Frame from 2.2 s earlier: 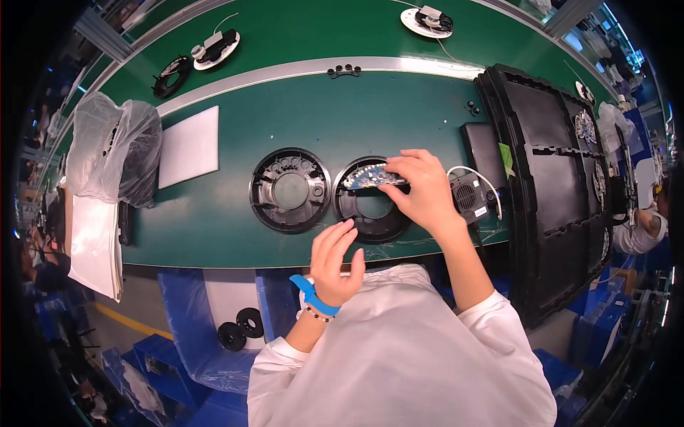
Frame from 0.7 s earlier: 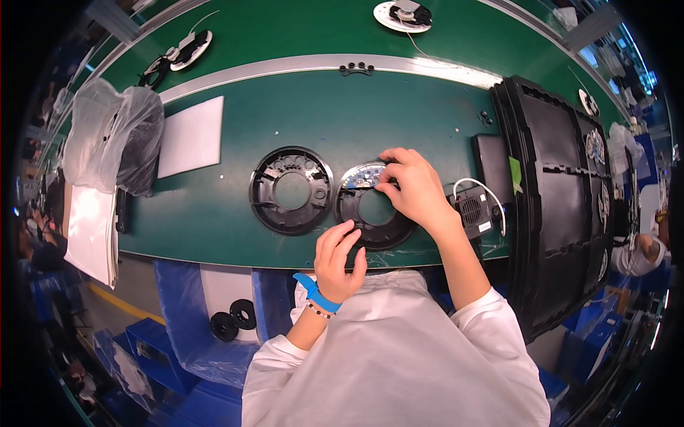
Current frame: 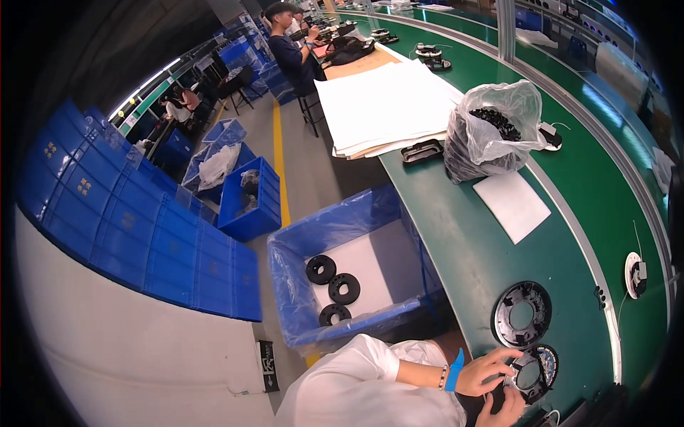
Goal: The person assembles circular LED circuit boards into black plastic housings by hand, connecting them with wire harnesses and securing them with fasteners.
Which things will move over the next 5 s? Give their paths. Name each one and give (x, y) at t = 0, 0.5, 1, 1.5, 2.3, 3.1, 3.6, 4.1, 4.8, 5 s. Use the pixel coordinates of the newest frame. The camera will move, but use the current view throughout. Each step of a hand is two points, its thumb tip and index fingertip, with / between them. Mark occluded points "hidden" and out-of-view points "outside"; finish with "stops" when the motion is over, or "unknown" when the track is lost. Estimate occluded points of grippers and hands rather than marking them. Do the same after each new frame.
black ring-shaped plastic housing: (531, 374) (578, 377) (633, 330) (613, 238) stops
curved LED circuit board: (548, 365) (594, 368) (640, 327) (619, 232) stops
black ring-shaped plastic housing: (522, 315) (522, 315) (522, 315) (522, 315) (511, 370) (514, 370) hidden hidden (514, 369) (513, 370)
small black plastic button strip: (600, 297) (600, 297) (600, 297) (600, 297) (597, 304) (552, 352) (552, 361) (541, 355) stops
left hand: (500, 378)/(512, 372) (485, 373)/(496, 367) (479, 378)/(491, 374) (498, 316)/(509, 295) (499, 353)/(508, 347) (501, 352)/(510, 347) unknown
right hand: (499, 390)/(508, 388) (542, 404)/(550, 397) (615, 336)/(618, 331) unknown

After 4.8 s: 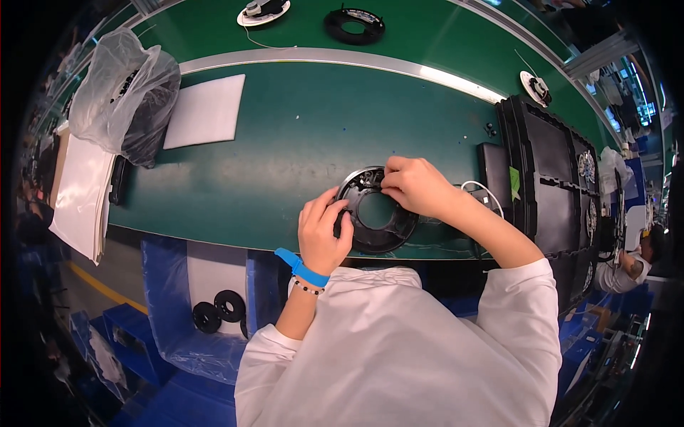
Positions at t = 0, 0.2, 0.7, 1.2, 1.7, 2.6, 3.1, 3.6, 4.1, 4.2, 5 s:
black ring-shaped plastic housing: (375, 209) (375, 210) (365, 210) (355, 211) (365, 209) (354, 212) (373, 203) (374, 202) (372, 202) (370, 203) (367, 198)
curved LED circuit board: hidden hidden hidden hidden (583, 224) (597, 261) (394, 161) (358, 171) (360, 173) (359, 173) (357, 168)
right hand: (388, 193)/(385, 186) (386, 193)/(380, 183) (383, 193)/(377, 184) (524, 127)/(527, 96) (576, 234)/(584, 232) (587, 267)/(595, 265) (406, 187)/(403, 163) (377, 185)/(370, 170) (373, 187)/(370, 177) (371, 186)/(370, 177) (364, 181)/(370, 177)

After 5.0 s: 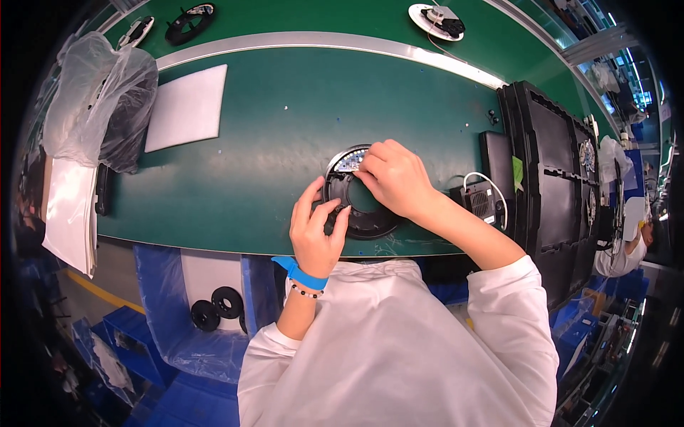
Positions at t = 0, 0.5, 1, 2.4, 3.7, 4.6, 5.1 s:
black ring-shaped plastic housing: (364, 192) (366, 195) (364, 195) (289, 15) outside stops
curved LED circuit board: (354, 161) (355, 163) (365, 166) (287, 4) outside stops
bunch of black plastic button strips: hidden hidden hidden hidden hidden (89, 81) (333, 51)
left hand: (343, 210)/(335, 201) (344, 211)/(336, 202) (340, 215)/(332, 206) (277, 25)/(266, 21) (149, 101)/(133, 81) (96, 80)/(96, 71) (323, 60)/(327, 42)
right hand: (361, 174)/(367, 170) (371, 174)/(371, 169) (431, 169)/(431, 152) (389, 237)/(390, 224) unknown

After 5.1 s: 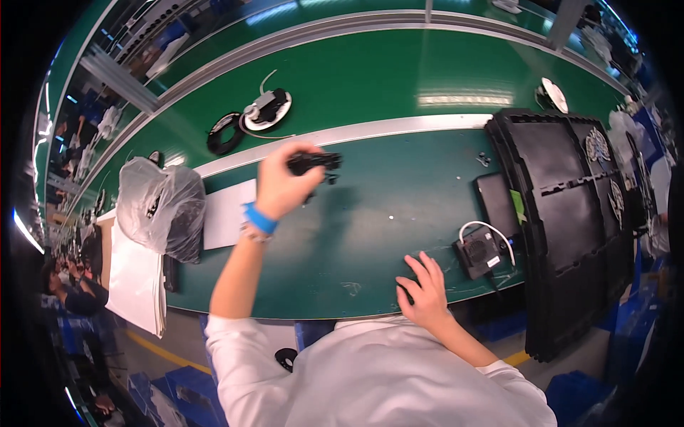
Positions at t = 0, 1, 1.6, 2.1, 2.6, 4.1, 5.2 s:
bunch of black plastic button strips: (316, 165) (432, 163) stops
bunch of black plastic button strips: hidden hidden hidden hidden (185, 190) (373, 164) (405, 185)
left hand: (313, 172)/(312, 156) (323, 147)/(313, 128) (194, 205)/(167, 185) (190, 201)/(179, 184) (188, 202)/(180, 185) (376, 170)/(368, 155) (189, 123)/(194, 116)

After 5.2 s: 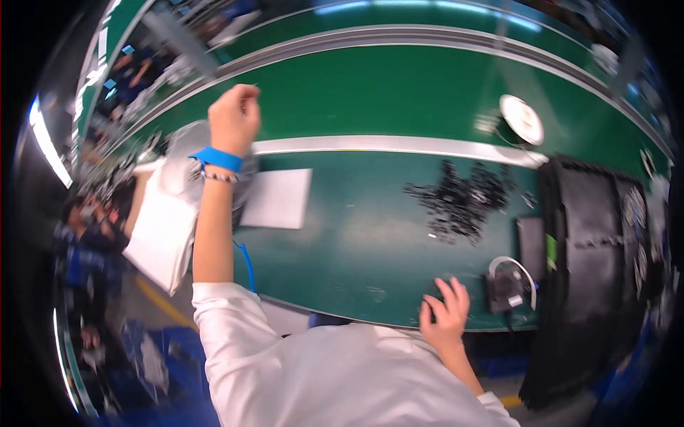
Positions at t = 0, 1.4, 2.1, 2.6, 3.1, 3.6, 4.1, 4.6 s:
bunch of black plastic button strips: hidden hidden (195, 165) (399, 156) (447, 189) hidden hidden hidden
left hand: (250, 96)/(256, 91) (240, 189)/(235, 170) (198, 171)/(198, 161) (397, 154)/(404, 139) (447, 210)/(456, 170) (215, 306)/(210, 302) (310, 358)/(304, 355) (313, 343)/(292, 341)

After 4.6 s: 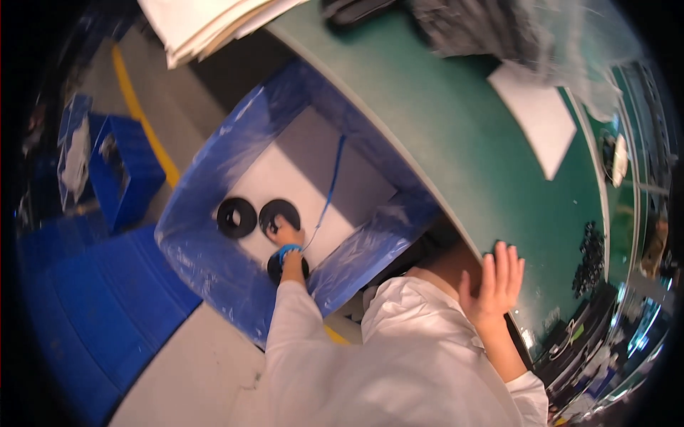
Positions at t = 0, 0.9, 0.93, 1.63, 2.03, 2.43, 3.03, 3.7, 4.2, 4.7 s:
black ring-shaped plastic housing: (279, 219) (549, 290) (555, 295) (518, 211) (537, 228) stops
black ring-shaped plastic housing: hidden (579, 286) (580, 286) (546, 292) (551, 300) (551, 300) (551, 300) (549, 302) (554, 310) hidden
small black plastic button strip: hidden hidden hidden hidden hidden (561, 270) (572, 280) (562, 291) (533, 288) (534, 285)
left hand: (298, 228)/(275, 212) (510, 317)/(548, 302) (516, 320)/(555, 304) (502, 229)/(502, 186) (512, 291)/(524, 285) (510, 281)/(520, 280) (511, 280)/(519, 279) (515, 285)/(523, 283) (521, 294)/(536, 286) unknown
right hand: (472, 273)/(489, 254) (543, 345)/(550, 262) (547, 338)/(551, 264) (517, 320)/(545, 304) (557, 294)/(566, 290) (558, 273)/(567, 266) (570, 277)/(576, 276) (561, 293)/(569, 292) (533, 295)/(538, 285) (533, 290)/(542, 283)

